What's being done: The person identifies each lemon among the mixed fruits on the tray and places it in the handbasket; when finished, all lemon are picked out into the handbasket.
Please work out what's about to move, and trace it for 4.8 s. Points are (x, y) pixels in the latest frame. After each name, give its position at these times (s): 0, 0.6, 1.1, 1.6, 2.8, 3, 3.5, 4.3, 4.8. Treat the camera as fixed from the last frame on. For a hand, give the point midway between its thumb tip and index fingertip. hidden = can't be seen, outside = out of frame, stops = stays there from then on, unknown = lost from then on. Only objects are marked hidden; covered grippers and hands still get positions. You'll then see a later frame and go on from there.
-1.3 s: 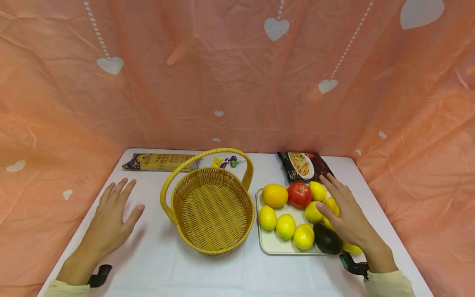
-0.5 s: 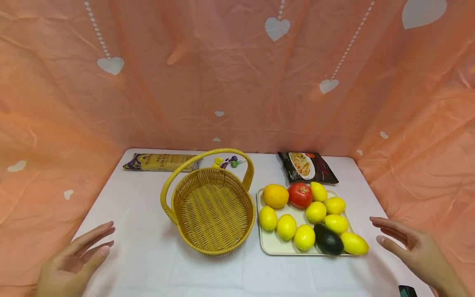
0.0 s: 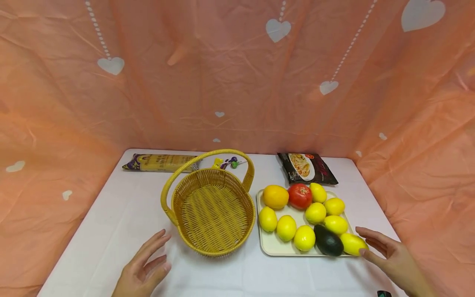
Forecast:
yellow lemon: (354, 244) (352, 243) (336, 227) (277, 215) (212, 230) (201, 213) stops
left hand: (168, 248) (189, 235) stops
right hand: (356, 239) (349, 242) (336, 225) (279, 214) (218, 227) (246, 218) (312, 210) (339, 217) (339, 220)

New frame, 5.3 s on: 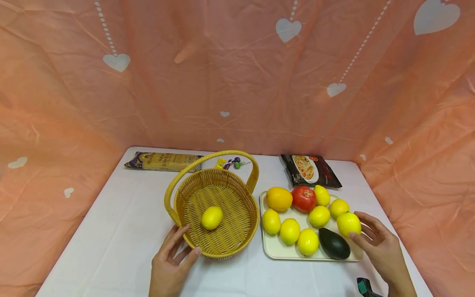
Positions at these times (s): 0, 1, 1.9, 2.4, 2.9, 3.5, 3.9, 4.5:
yellow lemon: (349, 224) (249, 232) (217, 231) stops
yellow lemon: (339, 209) (339, 209) (339, 209) (339, 209) (339, 209) (338, 211) (340, 215) (328, 211)
right hand: (348, 222) (247, 229) (226, 235) (310, 219) (346, 210) (335, 207) (339, 211) (328, 209)

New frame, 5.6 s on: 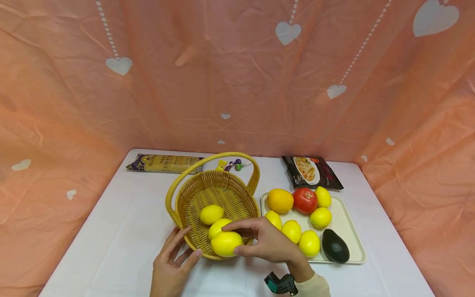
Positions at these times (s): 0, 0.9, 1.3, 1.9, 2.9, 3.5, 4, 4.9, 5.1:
yellow lemon: (226, 243) (204, 229) stops
yellow lemon: (310, 243) (310, 243) (310, 243) (318, 238) (316, 231) (267, 231) (231, 240) (215, 243) (215, 243)
dark green avocado: (335, 247) (335, 247) (335, 247) (341, 238) (343, 232) stops
right hand: (224, 240) (248, 234) (291, 245) (320, 240) (311, 230) (266, 228) (227, 240) (259, 225) (280, 224)

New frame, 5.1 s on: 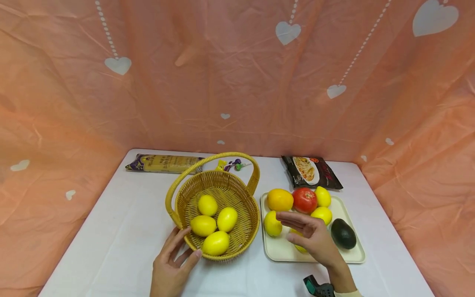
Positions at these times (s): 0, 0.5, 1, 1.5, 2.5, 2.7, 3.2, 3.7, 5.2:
yellow lemon: (299, 241) (299, 241) (298, 236) (295, 228) (241, 238) (229, 243) (220, 242) stops
right hand: (280, 225) (315, 235) (299, 233) (297, 225) (238, 234) (226, 240) (218, 239) (272, 225) (273, 220)

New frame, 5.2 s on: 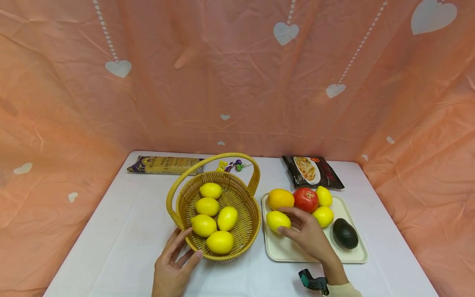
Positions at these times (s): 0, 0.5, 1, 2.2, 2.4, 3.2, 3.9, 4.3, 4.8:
yellow lemon: (278, 222) (266, 222) (244, 233) (223, 244) stops
yellow lemon: (323, 217) (323, 217) (323, 217) (323, 217) (321, 218) (314, 223) (291, 236) (285, 225) (260, 225)
right hand: (274, 220) (264, 220) (239, 230) (268, 221) (296, 214) (313, 220) (290, 234) (285, 223) (260, 222)

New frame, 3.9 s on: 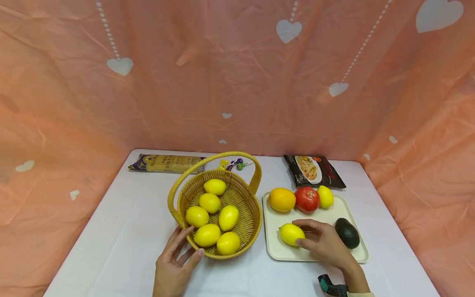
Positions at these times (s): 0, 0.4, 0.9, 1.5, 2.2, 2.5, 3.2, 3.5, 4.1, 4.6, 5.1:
yellow lemon: (292, 235) (286, 225) (262, 224) (243, 231) (234, 234) (231, 233) (234, 241) stops
right hand: (291, 233) (286, 222) (261, 221) (238, 229) (230, 233) (227, 232) (291, 204) (325, 197) (329, 194) (324, 198) (329, 197)

